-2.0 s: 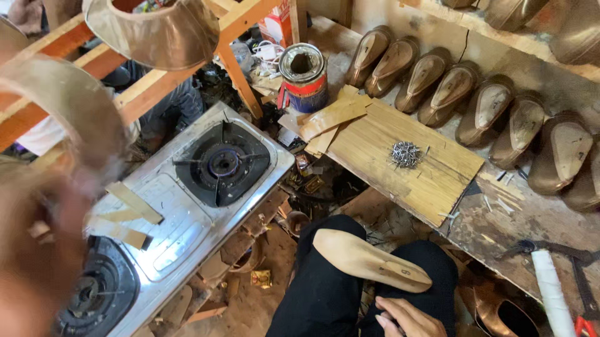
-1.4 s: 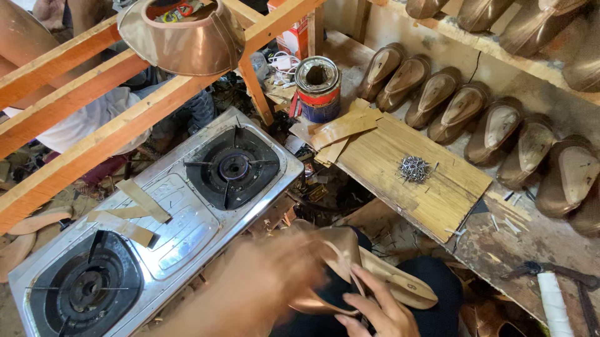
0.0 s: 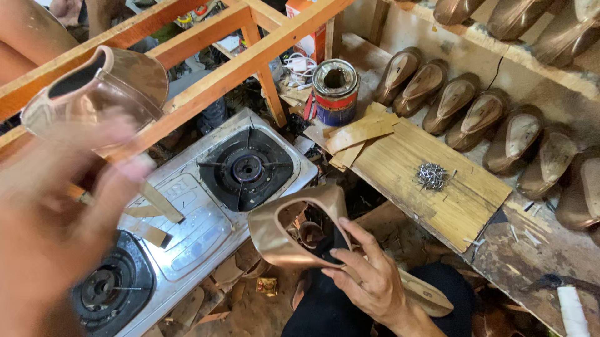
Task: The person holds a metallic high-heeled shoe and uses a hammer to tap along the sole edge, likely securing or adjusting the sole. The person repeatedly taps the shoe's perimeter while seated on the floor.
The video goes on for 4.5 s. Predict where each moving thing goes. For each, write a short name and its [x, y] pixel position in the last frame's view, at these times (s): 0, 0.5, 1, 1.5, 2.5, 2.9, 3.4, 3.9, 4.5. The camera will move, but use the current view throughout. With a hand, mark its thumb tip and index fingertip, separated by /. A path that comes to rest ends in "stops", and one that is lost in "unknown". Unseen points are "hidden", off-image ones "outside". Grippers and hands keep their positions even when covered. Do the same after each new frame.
metallic bronze shoe upper: [295, 227] [274, 236] [372, 279] [368, 286] [366, 282] [366, 282] [371, 281] [374, 283] [368, 282]
left hand: [139, 167]/[124, 144] [221, 233]/[246, 225] [317, 264]/[325, 254] [324, 259]/[326, 260] [320, 250]/[318, 254] [320, 250]/[318, 252] [328, 252]/[328, 250] [326, 249]/[324, 252] [316, 247]/[317, 252]
right hand: [327, 275]/[335, 252] [321, 289]/[326, 276] [449, 331]/[454, 292] [438, 326]/[447, 298] [434, 315]/[439, 301] [433, 318]/[440, 303] [438, 323]/[446, 310] [438, 324]/[448, 311] [430, 324]/[440, 306]

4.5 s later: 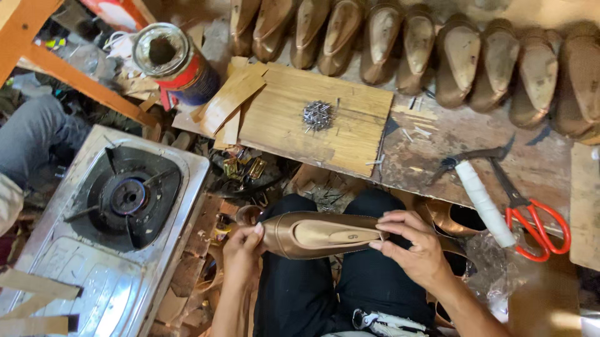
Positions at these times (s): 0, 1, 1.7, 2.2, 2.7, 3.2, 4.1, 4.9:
metallic bronze shoe upper: [314, 236] [311, 253] [310, 259] [304, 263] [312, 261] [325, 247] [326, 285] [327, 277]
wooden shoe last: [335, 234] [334, 255] [331, 259] [322, 267] [331, 260] [354, 235] [317, 307] [306, 295]
hammer pliers with white-wrapped handles: [386, 322] [386, 322] [386, 322] [386, 322] [386, 322] [386, 322] [386, 322] [384, 308]
left hand: [258, 227]/[262, 231] [252, 249]/[254, 249] [251, 258]/[249, 246] [241, 255]/[244, 251] [250, 256]/[253, 255] [269, 255]/[270, 253] [319, 271]/[319, 247] [316, 251]/[315, 237]
right hand: [375, 246]/[378, 226] [376, 276]/[368, 241] [379, 278]/[374, 256] [371, 289]/[365, 268] [378, 275]/[373, 250] [318, 292]/[318, 272] [327, 277]/[328, 259] [383, 314]/[380, 293]

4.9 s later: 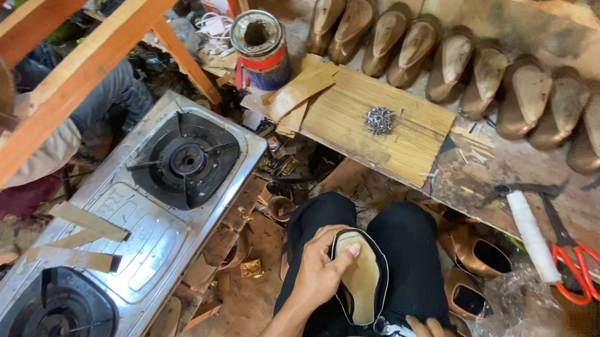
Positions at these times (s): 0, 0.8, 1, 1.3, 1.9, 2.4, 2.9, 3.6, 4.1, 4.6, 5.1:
metallic bronze shoe upper: [360, 276] [387, 287] [389, 288] [399, 289] [425, 316] [424, 308] [393, 291] [397, 293] [390, 299] [378, 296] [371, 289]
wooden shoe last: [360, 278] [386, 292] [387, 291] [398, 293] hidden hidden [390, 300] [394, 300] [391, 303] [377, 301] [370, 295]
hammer pliers with white-wrapped handles: [394, 329] [446, 326] [490, 303] [447, 326] outside [472, 331] [421, 290] [424, 289] [430, 290] [413, 300] [389, 266]
left hand: [354, 248]/[353, 236] [389, 274]/[383, 253] [389, 278]/[384, 256] [403, 296]/[400, 270] [427, 326]/[429, 295] [426, 321]/[426, 293] [395, 274]/[408, 247] [395, 268]/[413, 251] [397, 270]/[409, 256] [377, 255]/[384, 244] [361, 257]/[379, 232]
right hand: [394, 334]/[393, 313] [443, 326]/[423, 299] [447, 334]/[438, 255] outside/[430, 336] outside [461, 336]/[453, 326] [413, 297]/[417, 292] [411, 291]/[417, 289] [423, 305]/[434, 311] [403, 301]/[407, 314] [386, 280]/[395, 278]

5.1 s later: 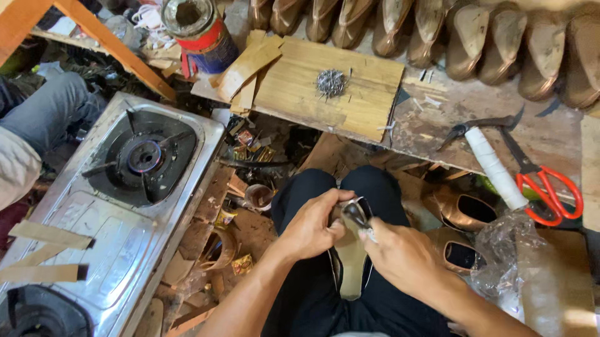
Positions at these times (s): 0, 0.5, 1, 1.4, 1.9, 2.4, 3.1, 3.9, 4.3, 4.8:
metallic bronze shoe upper: [350, 251] [349, 247] [341, 243] [345, 236] [319, 230] [315, 245] [347, 280] [361, 281] [352, 201] [347, 207]
wooden shoe last: [350, 257] [350, 249] [342, 245] [331, 233] [327, 232] [328, 255] [349, 319] [365, 320] [363, 201] [346, 213]
hammer pliers with white-wrapped handles: [364, 225] [391, 253] hidden hidden hidden hidden hidden hidden [390, 311] [407, 247]
left hand: [336, 222]/[350, 194] [337, 226]/[347, 198] [335, 220]/[327, 191] [293, 197]/[284, 155] [282, 220]/[286, 206] [282, 237]/[287, 221] [312, 282]/[313, 280] [317, 279]/[378, 263] [371, 235]/[351, 209] [374, 234]/[365, 213]
right hand: [365, 241]/[374, 238] [385, 260]/[384, 252] [405, 315]/[400, 303] [398, 262]/[360, 248] [351, 278]/[362, 239] [358, 305]/[369, 273] [386, 291]/[392, 291] [394, 285]/[380, 272] [397, 331]/[404, 296] [408, 267]/[414, 262]

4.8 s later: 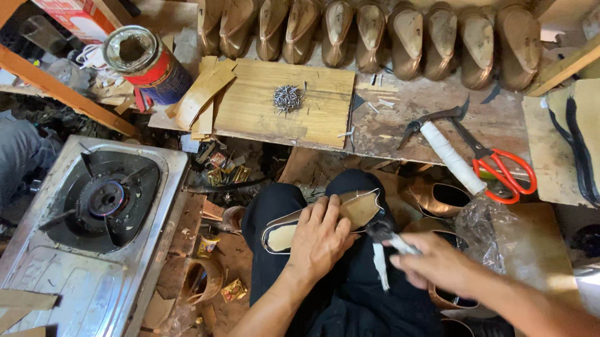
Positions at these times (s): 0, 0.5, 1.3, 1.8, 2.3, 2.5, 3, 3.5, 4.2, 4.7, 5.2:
metallic bronze shoe upper: [323, 217] [316, 222] [318, 217] [315, 217] [316, 215] [316, 216] [320, 217] [316, 216] [316, 222] [312, 203] [319, 221]
wooden shoe last: [323, 223] [316, 228] [318, 224] [310, 225] [317, 223] [313, 224] [321, 224] [315, 224] [310, 232] [313, 187] [305, 207]
hammer pliers with white-wrapped handles: [389, 245] [382, 205] [376, 209] [365, 216] [374, 210] [377, 213] [422, 198] [371, 217] [397, 230] [380, 250] [324, 280]
left hand: [354, 239]/[342, 220] [353, 235]/[342, 223] [354, 233]/[343, 218] [350, 232]/[341, 215] [352, 229]/[340, 215] [351, 231]/[340, 215] [353, 236]/[345, 214] [352, 237]/[341, 215] [357, 238]/[347, 212] [291, 217]/[274, 194] [287, 266]/[278, 245]
right hand: [393, 265]/[399, 259] [382, 213]/[381, 218] [384, 220]/[368, 201] [370, 230]/[366, 228] [369, 215]/[366, 218] [374, 226]/[380, 233] [421, 198]/[411, 194] [367, 232]/[377, 244] [388, 229]/[381, 221] [374, 252]/[366, 247] [328, 288]/[314, 272]

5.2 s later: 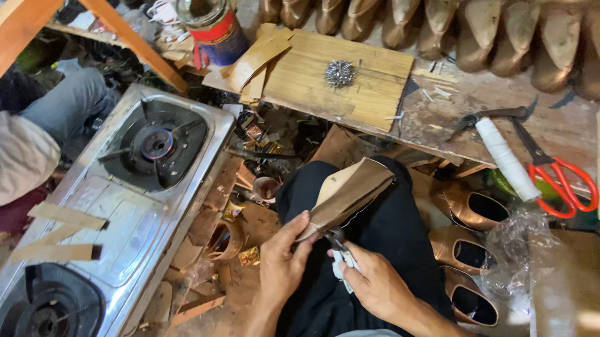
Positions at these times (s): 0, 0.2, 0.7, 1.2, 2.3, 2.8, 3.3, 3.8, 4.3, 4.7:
metallic bronze shoe upper: [349, 201] [353, 204] [350, 197] [358, 189] [354, 183] [359, 181] [360, 185] [359, 184] [354, 200] [361, 231]
wooden shoe last: [337, 185] [339, 188] [337, 185] [345, 177] [354, 182] [347, 171] [360, 187] [362, 189] [352, 185] [371, 217]
hammer pliers with white-wrapped handles: [344, 259] [347, 263] [339, 241] [345, 234] [350, 214] [350, 218] [359, 223] [365, 233] [451, 203] [442, 232]
left hand: [310, 239]/[305, 217] [315, 251]/[315, 228] [310, 233]/[308, 212] [318, 230]/[319, 203] [316, 199]/[319, 185] [332, 200]/[322, 199] [322, 212]/[323, 189] [321, 215]/[322, 185] [310, 226]/[315, 199] [296, 216]/[284, 185]
right hand: [346, 267]/[334, 250] [353, 277]/[340, 249] [339, 249]/[337, 227] [357, 252]/[356, 236] [345, 217]/[349, 205] [358, 238]/[363, 228] [346, 234]/[350, 220] [354, 231]/[359, 223] [435, 200]/[432, 198] [416, 251]/[417, 228]

